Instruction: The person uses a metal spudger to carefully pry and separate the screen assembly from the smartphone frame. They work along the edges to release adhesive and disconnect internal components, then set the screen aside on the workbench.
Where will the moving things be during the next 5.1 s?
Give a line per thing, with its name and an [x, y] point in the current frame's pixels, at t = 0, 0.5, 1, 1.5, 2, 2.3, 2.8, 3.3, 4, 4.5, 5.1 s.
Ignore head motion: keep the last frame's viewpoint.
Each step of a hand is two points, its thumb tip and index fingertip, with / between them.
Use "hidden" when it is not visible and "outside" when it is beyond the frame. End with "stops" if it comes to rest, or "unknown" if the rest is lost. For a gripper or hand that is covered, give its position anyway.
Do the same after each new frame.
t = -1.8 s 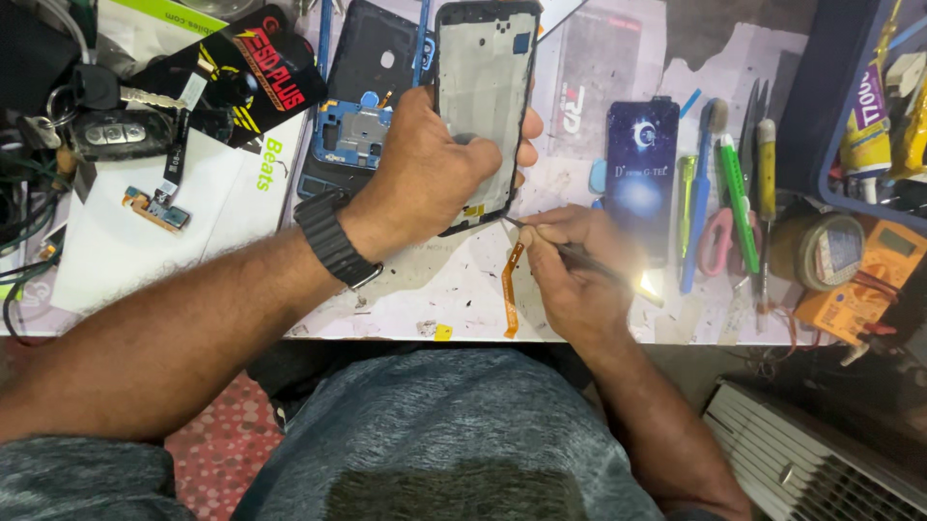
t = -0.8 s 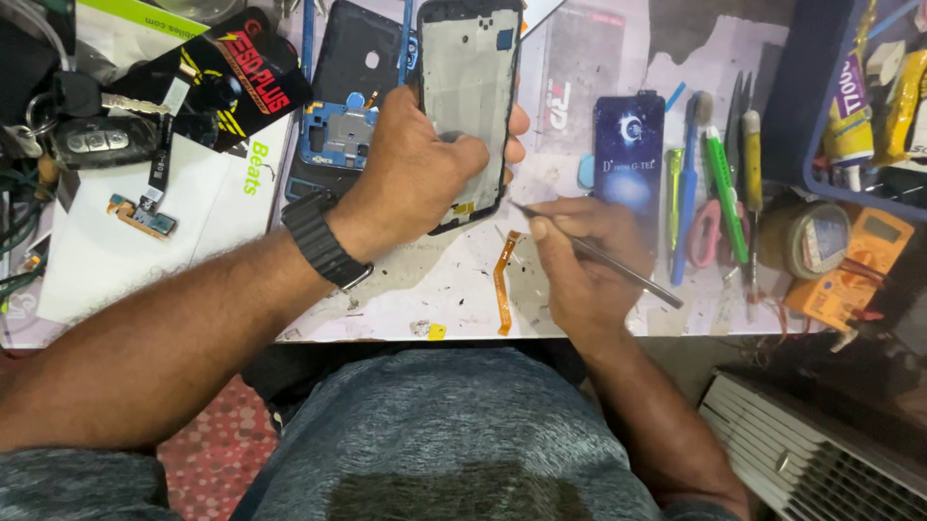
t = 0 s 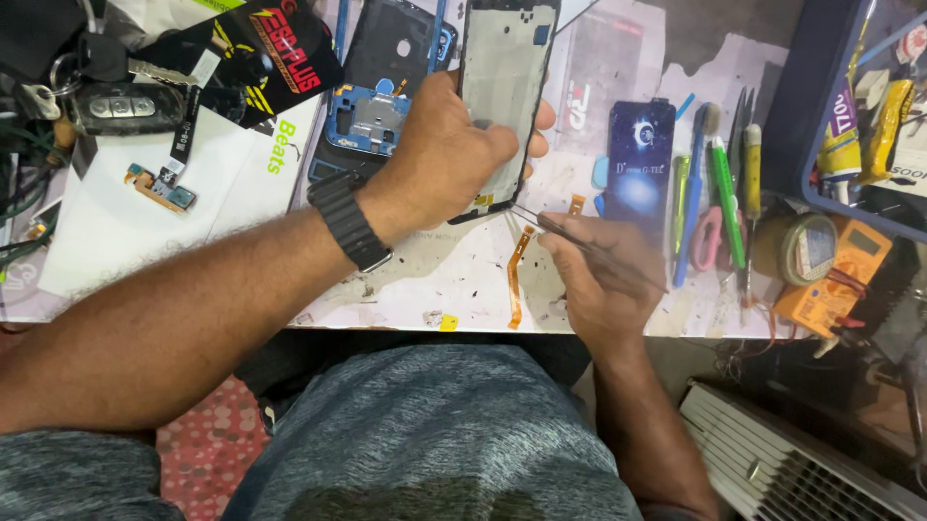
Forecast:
black smartphone frame with silver plate: [504, 101] [507, 100] [509, 103] [505, 104] [510, 103] [510, 103] [509, 103] [511, 103] [505, 106] [509, 121] [518, 132]
metal tweezers: [591, 250] [591, 257] [593, 257] [610, 239] [595, 264] [589, 259] [595, 240] [670, 289] [600, 216] [680, 280] [562, 314]
left hand: [506, 131]/[545, 114] [506, 132]/[547, 114] [507, 131]/[549, 114] [510, 132]/[551, 114] [511, 133]/[551, 115] [510, 131]/[551, 115] [510, 130]/[550, 112] [510, 131]/[548, 109] [504, 148]/[558, 92] [510, 132]/[558, 105] [524, 160]/[555, 137]
right hand: [554, 242]/[573, 225] [553, 241]/[573, 233] [554, 236]/[573, 231] [571, 227]/[581, 228] [560, 253]/[580, 240] [552, 240]/[566, 239] [551, 232]/[562, 232] [631, 271]/[624, 260] [554, 222]/[537, 233] [664, 260]/[623, 251] [533, 308]/[531, 298]

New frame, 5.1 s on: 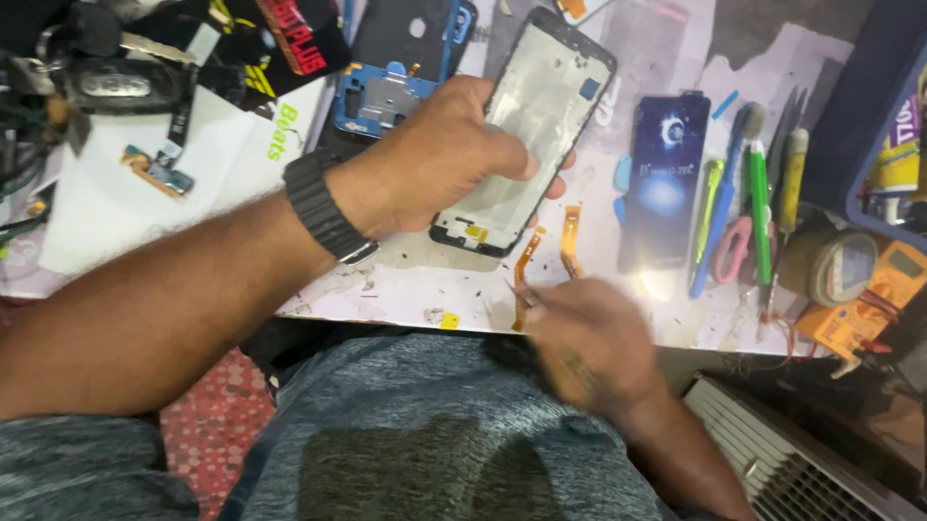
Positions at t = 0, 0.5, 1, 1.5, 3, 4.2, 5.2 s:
black smartphone frame with silver plate: [524, 133] [526, 169] [522, 179] [517, 184] [497, 176] [511, 169] [514, 169]
metal tweezers: [558, 330] [601, 379] [563, 363] [537, 346] [556, 325] [623, 252] [650, 222]
orange flex cable: [521, 271] [570, 251] [577, 226] stops
left hand: [529, 165]/[565, 141] [532, 186]/[563, 165] [519, 182]/[544, 140] [518, 192]/[536, 162] [465, 184]/[482, 154] [474, 205]/[503, 156] [475, 210]/[506, 155]
right hand: [528, 321]/[526, 311] [556, 322]/[565, 318] [533, 327]/[542, 317] [507, 313]/[513, 306] [513, 287]/[511, 278] [572, 227]/[570, 237] [602, 200]/[607, 191]

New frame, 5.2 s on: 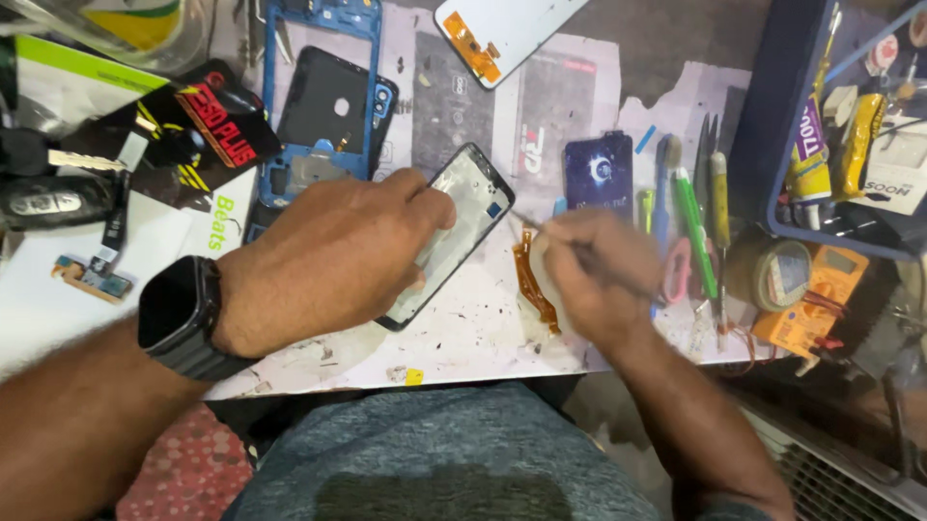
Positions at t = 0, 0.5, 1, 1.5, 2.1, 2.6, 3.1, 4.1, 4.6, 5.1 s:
black smartphone frame with silver plate: [449, 234] [448, 237] [448, 243] [469, 281] [418, 341] [406, 343] [407, 334] [379, 326] stops
metal tweezers: [591, 260] [587, 263] [580, 246] [635, 266] [586, 299] [567, 301] [562, 296] [578, 337] [576, 344] [569, 349]
left hand: [418, 280]/[438, 224] [419, 277]/[439, 221] [417, 278]/[442, 228] [444, 319]/[468, 269] [455, 338]/[490, 305] [444, 340]/[473, 319] [443, 333]/[465, 311] [413, 321]/[424, 288] [418, 320]/[428, 290] [416, 324]/[433, 290]
right hand: [543, 245]/[545, 237] [550, 238]/[552, 229] [539, 225]/[540, 219] [561, 270]/[580, 223] [514, 313]/[535, 277] [503, 328]/[515, 281] [501, 329]/[509, 279] [542, 328]/[552, 303] [538, 335]/[553, 315] [525, 340]/[540, 323]

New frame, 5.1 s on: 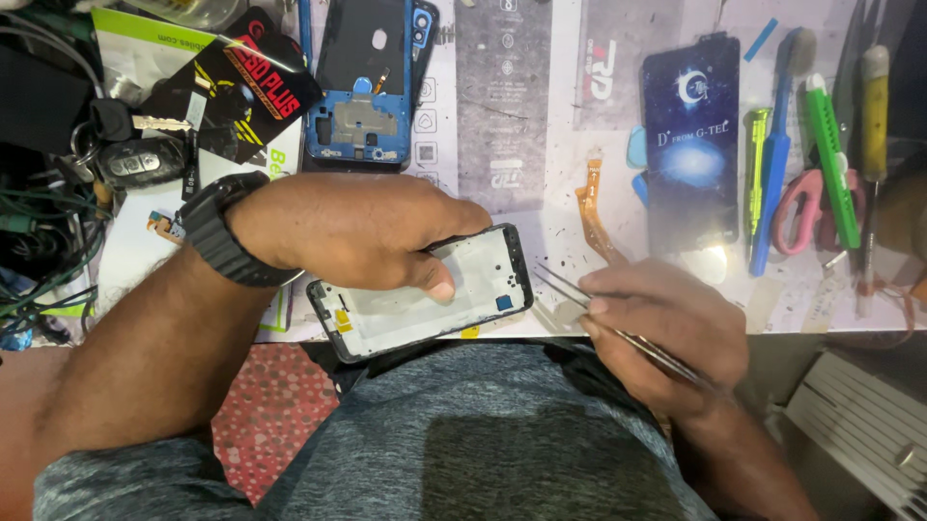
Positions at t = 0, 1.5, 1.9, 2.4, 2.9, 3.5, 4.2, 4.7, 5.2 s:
black smartphone frame with silver plate: [420, 295] [421, 295] [420, 299] [458, 322] [459, 360] [471, 248] [465, 245] [470, 233] [466, 234]
metal tweezers: [637, 336] [593, 300] [668, 335] [706, 414] [662, 308] [653, 338] [573, 363] [548, 373] [545, 366]
left hand: [456, 299]/[481, 257] [451, 292]/[454, 234] [449, 294]/[455, 237] [485, 311]/[501, 284] [486, 381]/[508, 342] [276, 384]/[453, 241] [484, 254]/[496, 175] [484, 256]/[508, 188] [477, 254]/[502, 189]
right hand: [585, 320]/[601, 304] [554, 276]/[572, 272] [599, 287]/[626, 283] [654, 380]/[698, 391] [580, 318]/[565, 287] [578, 317]/[576, 298] [628, 406]/[588, 362] [513, 346]/[508, 350] [514, 345]/[511, 352]

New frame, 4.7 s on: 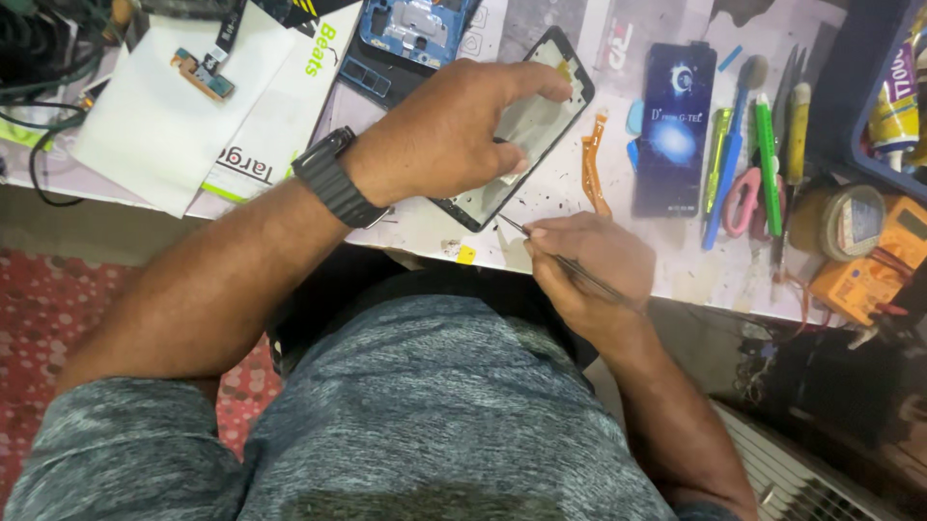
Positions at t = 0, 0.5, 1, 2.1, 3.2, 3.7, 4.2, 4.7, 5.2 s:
black smartphone frame with silver plate: [519, 130] [517, 120] [522, 119] [530, 108] [559, 97] [563, 94] [568, 95] [568, 98] [560, 102]
metal tweezers: [568, 263] [564, 260] [581, 254] [594, 229] [625, 185] [652, 148] [636, 180] [638, 174] [648, 152]
right hand: [533, 245]/[538, 237] [533, 247]/[538, 242] [542, 241]/[541, 230] [554, 212]/[558, 198] [593, 158]/[603, 151] [613, 137]/[619, 125] [605, 145]/[613, 136] [605, 146]/[607, 142] [608, 141]/[615, 135]

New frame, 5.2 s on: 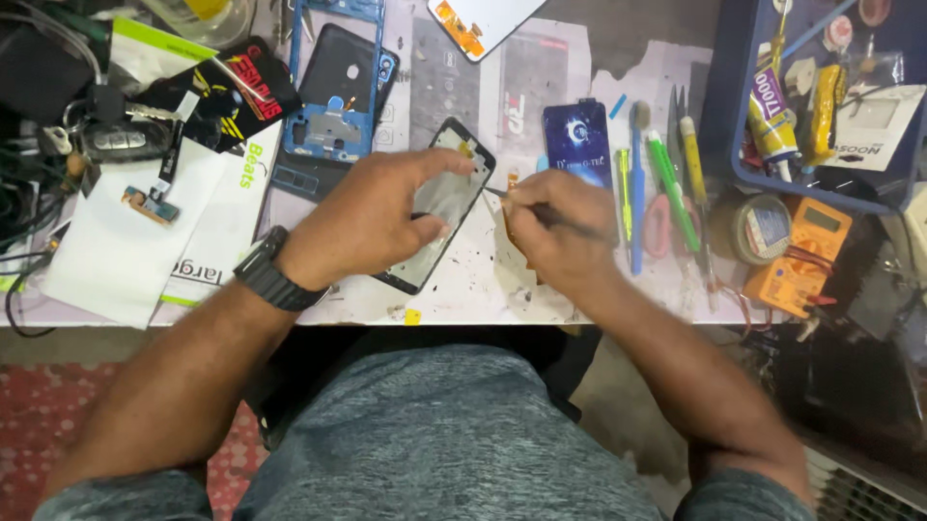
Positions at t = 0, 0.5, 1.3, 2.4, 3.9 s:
black smartphone frame with silver plate: [435, 207] [447, 224] [519, 341] [495, 272] [410, 287]
metal tweezers: [550, 216] [736, 332] [693, 289] [676, 284] hidden
left hand: [445, 230]/[470, 171] [448, 228]/[480, 171] [489, 293]/[508, 233] [411, 262]/[411, 238] [344, 304]/[329, 259]
right hand: [514, 212]/[518, 207] [665, 289]/[697, 279] [686, 265]/[677, 242] [527, 278]/[529, 245] [539, 247]/[549, 242]

